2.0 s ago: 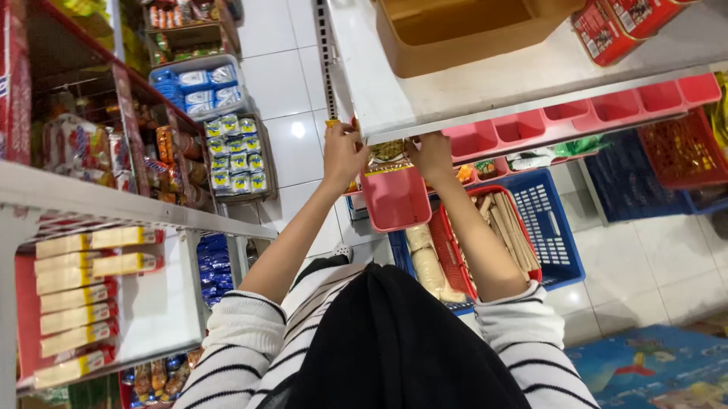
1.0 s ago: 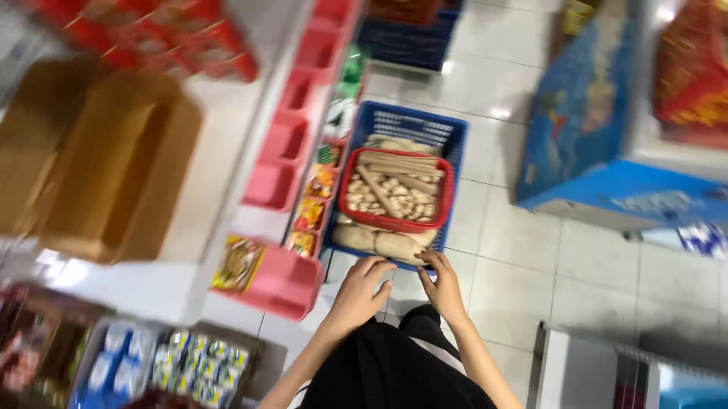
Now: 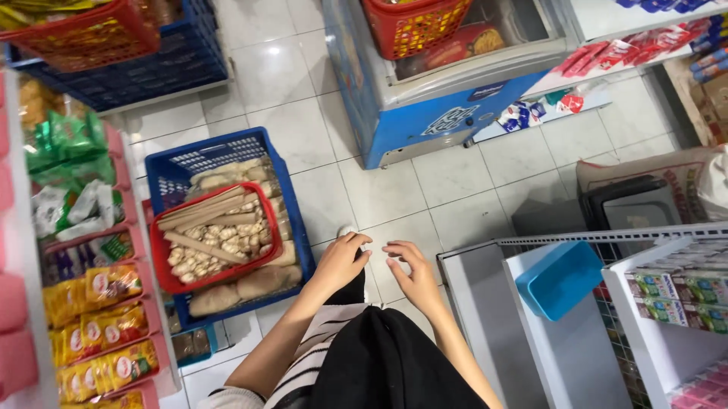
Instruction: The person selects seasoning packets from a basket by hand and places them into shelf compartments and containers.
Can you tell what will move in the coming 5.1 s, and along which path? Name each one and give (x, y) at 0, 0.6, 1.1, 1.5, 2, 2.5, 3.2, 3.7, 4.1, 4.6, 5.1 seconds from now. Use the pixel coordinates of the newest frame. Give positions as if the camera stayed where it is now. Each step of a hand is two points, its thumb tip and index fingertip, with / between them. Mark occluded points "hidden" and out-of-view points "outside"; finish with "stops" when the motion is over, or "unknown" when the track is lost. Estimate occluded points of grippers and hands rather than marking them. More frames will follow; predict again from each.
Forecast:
yellow Racik seasoning packet: hidden hidden hidden hidden (408, 27) outside (382, 199) (385, 262) (336, 357) outside outside
left hand: (371, 253)/(370, 242) (370, 110)/(371, 101) (392, 33)/(391, 22) (406, 26)/(409, 5) (407, 34)/(403, 30) outside (391, 219)/(381, 213) (402, 259)/(383, 259) (350, 362)/(341, 345) outside outside
right hand: (388, 260)/(385, 248) (392, 108)/(388, 96) (425, 22)/(422, 11) (411, 46)/(413, 39) (418, 39)/(414, 33) outside (411, 162)/(387, 152) (369, 253)/(375, 242) (303, 374)/(309, 363) outside outside

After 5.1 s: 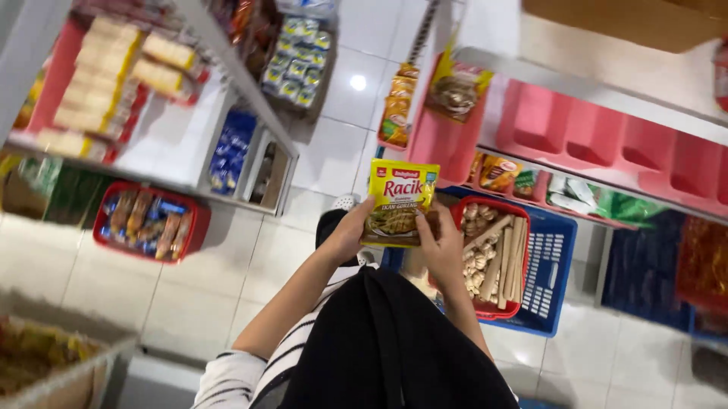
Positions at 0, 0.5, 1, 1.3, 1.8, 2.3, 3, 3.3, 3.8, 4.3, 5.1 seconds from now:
yellow Racik seasoning packet: (399, 203) (419, 111) (422, 106) (435, 115) stops
left hand: (371, 198)/(392, 203) (397, 103)/(398, 90) (406, 75)/(407, 67) (392, 95)/(399, 77) (467, 323)/(492, 325) outside outside outside outside outside outside
right hand: (418, 218)/(427, 199) (442, 116)/(447, 116) (456, 92)/(463, 94) (450, 142)/(471, 133) (492, 358)/(510, 360) outside outside outside outside outside outside

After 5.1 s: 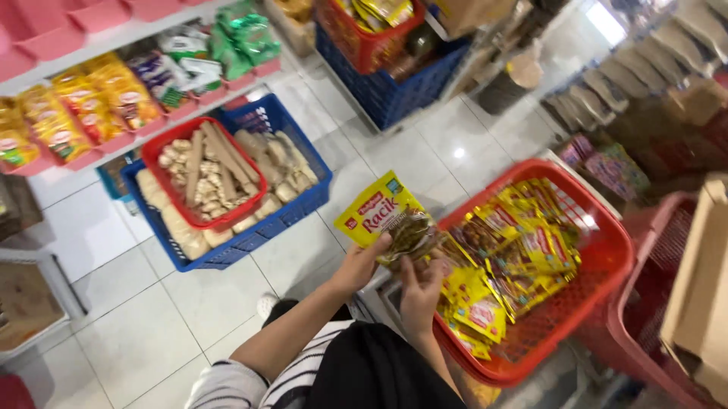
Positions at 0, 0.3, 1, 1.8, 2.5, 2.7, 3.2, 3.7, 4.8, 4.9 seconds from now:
yellow Racik seasoning packet: (388, 219) (301, 241) (25, 344) outside outside outside outside outside hidden hidden
left hand: (386, 237)/(398, 228) (282, 234)/(301, 228) outside/(51, 305) outside outside outside outside outside outside/(24, 328) (24, 357)/(52, 340)
right hand: (407, 262)/(421, 246) (296, 275)/(321, 240) (70, 343)/(31, 312) outside outside outside outside outside (20, 389)/(39, 375) (34, 403)/(53, 391)

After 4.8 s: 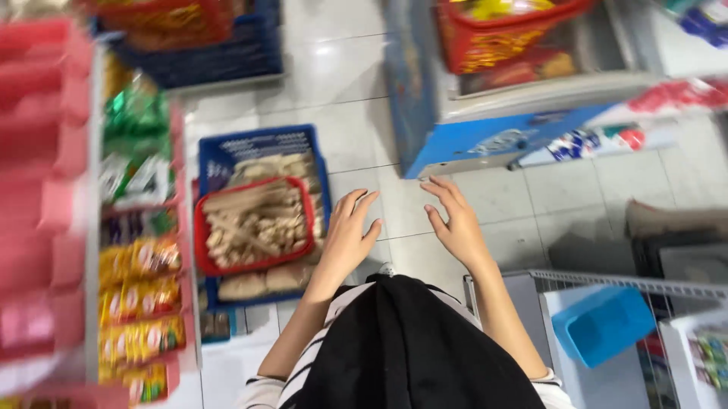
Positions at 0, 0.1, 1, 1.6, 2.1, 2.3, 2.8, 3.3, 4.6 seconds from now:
left hand: (380, 222)/(375, 192) (399, 208)/(395, 180) (433, 11)/outside (440, 20)/(434, 14) (439, 34)/(439, 18) (440, 28)/(444, 11) outside outside outside
right hand: (428, 208)/(424, 185) (445, 203)/(442, 181) (481, 15)/outside outside (446, 22)/(450, 20) (452, 16)/(456, 14) outside outside outside

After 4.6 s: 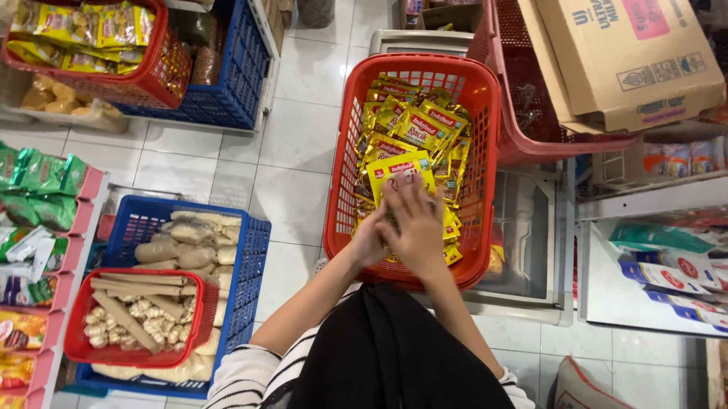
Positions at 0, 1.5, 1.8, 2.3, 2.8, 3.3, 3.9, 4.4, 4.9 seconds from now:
yellow Racik seasoning packet: (402, 185) (319, 346) (290, 386) (229, 362) (137, 297) (106, 292) (47, 331) outside outside
left hand: (380, 203)/(405, 198) (319, 379)/(319, 355) outside/(295, 406) (232, 403)/(234, 385) (155, 334)/(150, 325) (123, 325)/(119, 319) (73, 362)/(60, 358) outside outside
right hand: (376, 219)/(390, 180) (344, 354)/(334, 340) (321, 390)/(312, 378) (255, 364)/(246, 355) (155, 289)/(147, 284) (126, 278)/(118, 275) (67, 323)/(63, 322) outside outside

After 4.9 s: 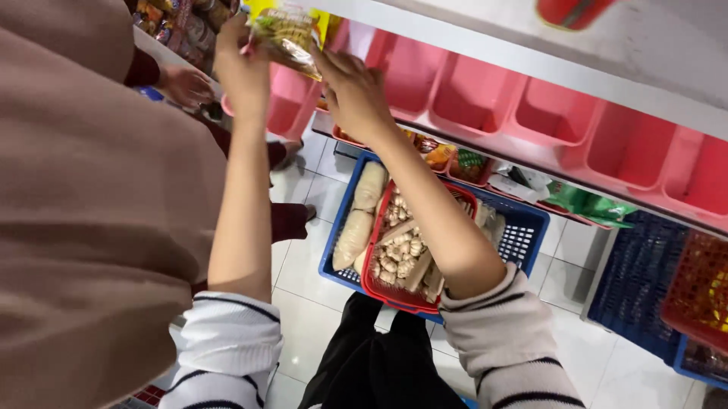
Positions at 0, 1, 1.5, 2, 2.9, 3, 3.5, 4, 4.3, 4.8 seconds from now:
yellow Racik seasoning packet: (287, 32) (311, 70) stops
yellow Racik seasoning packet: hidden hidden hidden hidden outside outside outside outside outside (264, 400)
left hand: (258, 37)/(243, 13) (339, 185)/(345, 178) outside outside outside outside outside outside outside (234, 402)/(271, 389)
right hand: (324, 89)/(313, 43) (409, 265)/(418, 242) outside outside outside outside outside outside outside (312, 382)/(310, 358)

